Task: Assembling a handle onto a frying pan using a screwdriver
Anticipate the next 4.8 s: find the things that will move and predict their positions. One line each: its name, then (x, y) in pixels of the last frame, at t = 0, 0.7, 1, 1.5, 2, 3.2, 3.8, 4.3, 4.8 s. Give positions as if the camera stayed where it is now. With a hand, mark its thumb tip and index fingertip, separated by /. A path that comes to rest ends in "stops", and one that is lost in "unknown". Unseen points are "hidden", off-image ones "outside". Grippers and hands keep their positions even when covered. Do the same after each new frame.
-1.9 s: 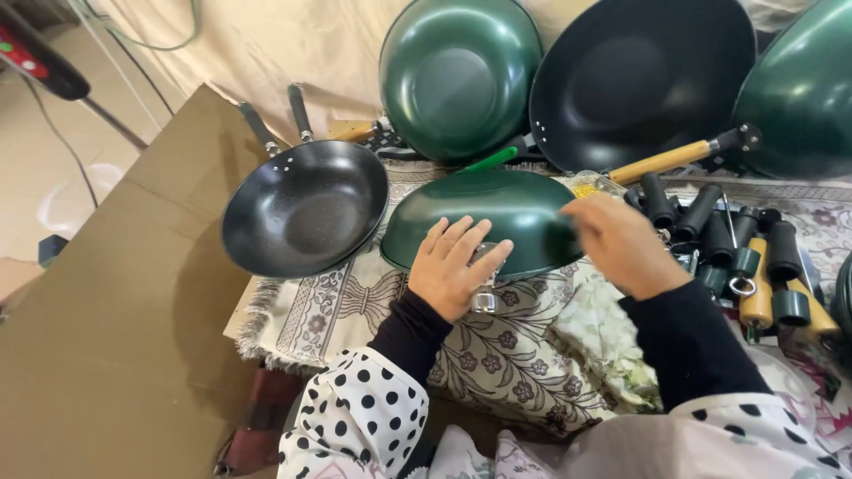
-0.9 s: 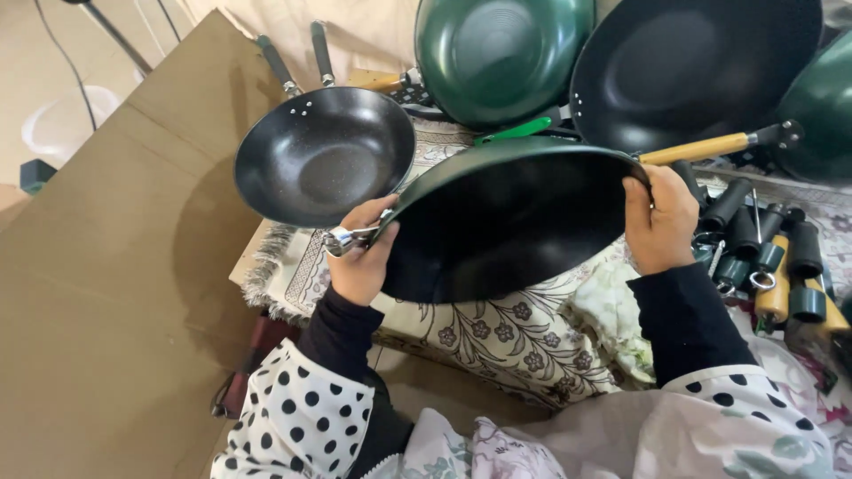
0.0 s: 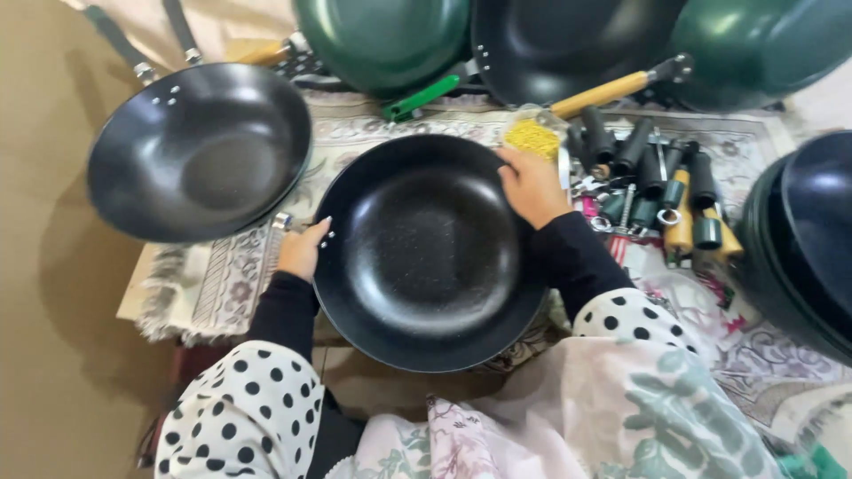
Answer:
green frying pan with black interior and metal handle bracket: (429, 253) (422, 255) (431, 244) (431, 244) (431, 244) (463, 264) (481, 267) stops
screwdriver with stars-and-stripes handle: hidden (610, 259) (606, 257) (599, 235) (616, 237) (426, 234) (418, 242) stops
left hand: (338, 212)/(322, 227) (310, 249)/(284, 277) (489, 297)/(480, 286) (572, 281)/(573, 257) (550, 287)/(557, 261) (343, 242)/(342, 233) (353, 247)/(353, 241) (355, 247)/(353, 237) (360, 262)/(358, 233)
right hand: (501, 167)/(496, 151) (605, 229)/(605, 222) (604, 254)/(618, 256) (582, 244)/(594, 254) (611, 235)/(631, 257) (454, 244)/(447, 221) (446, 254)/(437, 238) (442, 256)/(439, 245) (452, 254)/(450, 244)

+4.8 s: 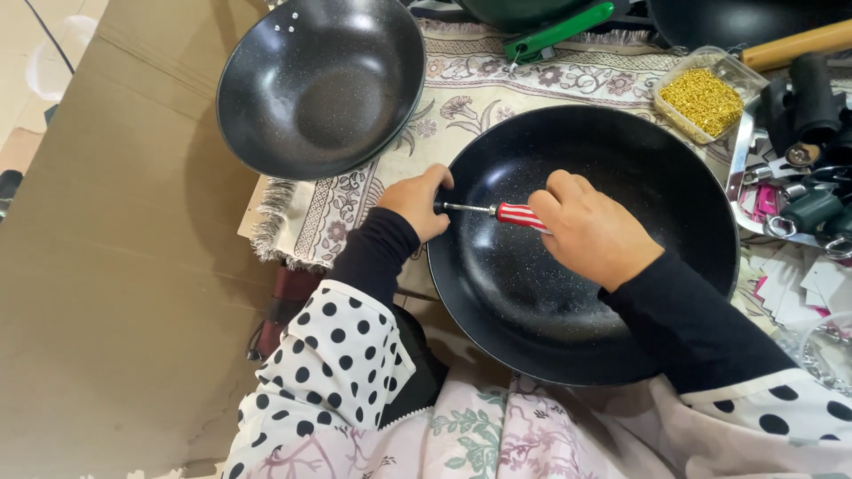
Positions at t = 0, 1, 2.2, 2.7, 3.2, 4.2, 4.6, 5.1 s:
left hand: (445, 218)/(447, 186) (444, 212)/(449, 200) (437, 213)/(441, 190) (425, 207)/(430, 211) (446, 220)/(432, 217) stops
right hand: (549, 227)/(548, 215) (530, 225)/(538, 223) (541, 237)/(530, 209) (538, 217)/(536, 206) (530, 211)/(531, 203) (543, 226)/(535, 226) (528, 238)/(530, 222) (553, 247)/(542, 223)

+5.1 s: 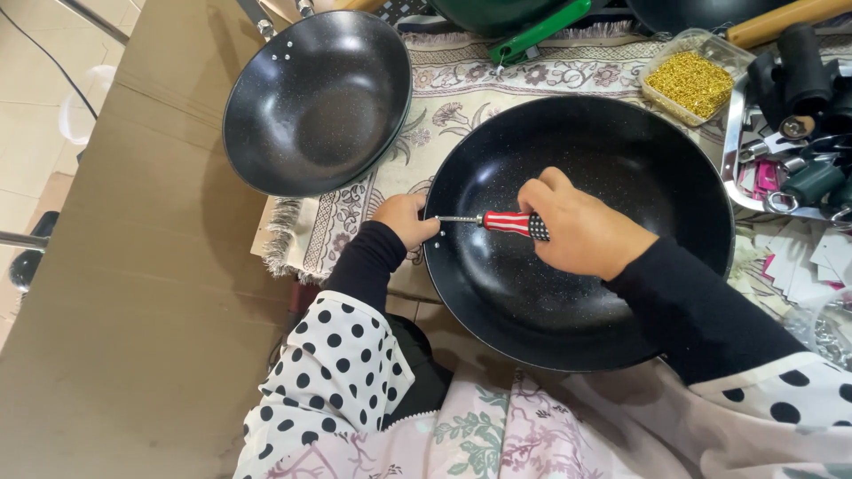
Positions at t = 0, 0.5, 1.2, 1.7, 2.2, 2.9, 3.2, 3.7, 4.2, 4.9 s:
screwdriver with stars-and-stripes handle: (494, 222) (493, 221) (490, 224) (489, 227) (487, 226) (490, 221) (488, 225) (495, 224) (539, 212) (509, 238)
left hand: (437, 225)/(432, 221) (432, 224)/(429, 222) (432, 223)/(428, 221) (427, 220)/(427, 222) (422, 214)/(422, 223) (424, 212)/(427, 215) (424, 212)/(425, 213) (428, 216)/(433, 210) (431, 208)/(426, 199) (440, 218)/(433, 180)
right hand: (543, 241)/(531, 218) (514, 236)/(515, 216) (509, 238)/(510, 227) (533, 252)/(517, 221) (508, 237)/(506, 219) (510, 236)/(509, 221) (506, 240)/(506, 221) (517, 241)/(510, 218) (568, 237)/(560, 203) (535, 255)/(527, 229)

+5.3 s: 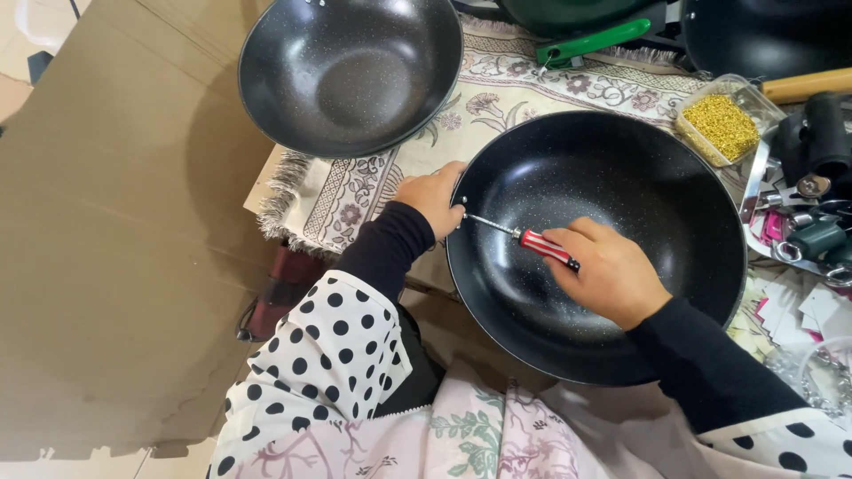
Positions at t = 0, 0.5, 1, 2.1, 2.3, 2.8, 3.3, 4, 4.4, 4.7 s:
screwdriver with stars-and-stripes handle: (527, 239) (524, 237) (525, 219) (526, 222) (523, 224) (527, 221) (527, 220) (524, 227) (527, 220) (526, 228)
left hand: (462, 210)/(462, 167) (460, 211)/(459, 169) (462, 212)/(460, 169) (462, 213)/(466, 202) (461, 213)/(463, 205) stops
right hand: (550, 259)/(548, 234) (552, 264)/(546, 233) (546, 226)/(556, 223) (544, 234)/(550, 224) (549, 254)/(546, 216) (542, 237)/(548, 223) (551, 237)/(552, 228) (547, 249)/(546, 227) (542, 231)/(547, 219) (538, 244)/(544, 228)

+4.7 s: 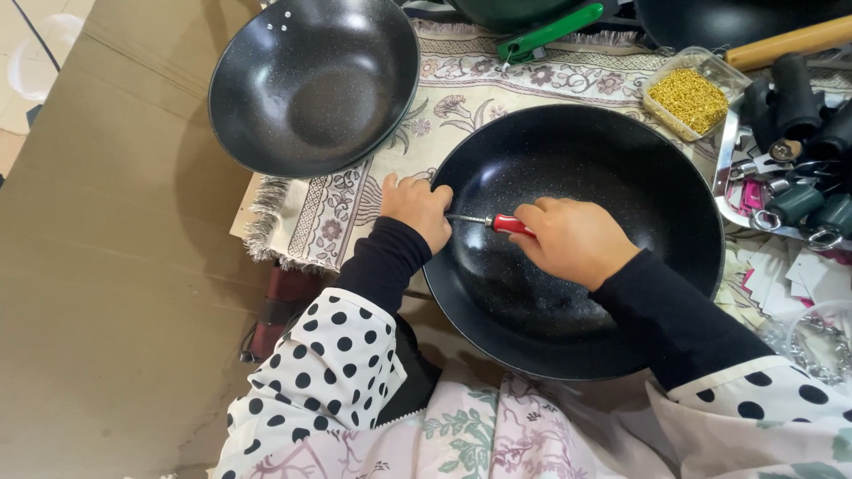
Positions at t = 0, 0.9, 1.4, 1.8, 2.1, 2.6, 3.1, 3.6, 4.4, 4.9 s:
screwdriver with stars-and-stripes handle: (503, 224) (504, 226) (504, 224) (525, 215) (523, 222) (510, 227) (502, 229) stops
left hand: (440, 216)/(440, 210) (440, 219)/(441, 211) (440, 217)/(443, 209) (442, 215)/(444, 208) (444, 216)/(444, 206) (427, 207)/(434, 197) (430, 229)/(431, 204) stops
right hand: (516, 238)/(522, 222) (521, 245)/(521, 224) (522, 243)/(521, 219) (539, 237)/(541, 211) (539, 242)/(537, 213) (528, 246)/(524, 221) (519, 247)/(513, 219) stops

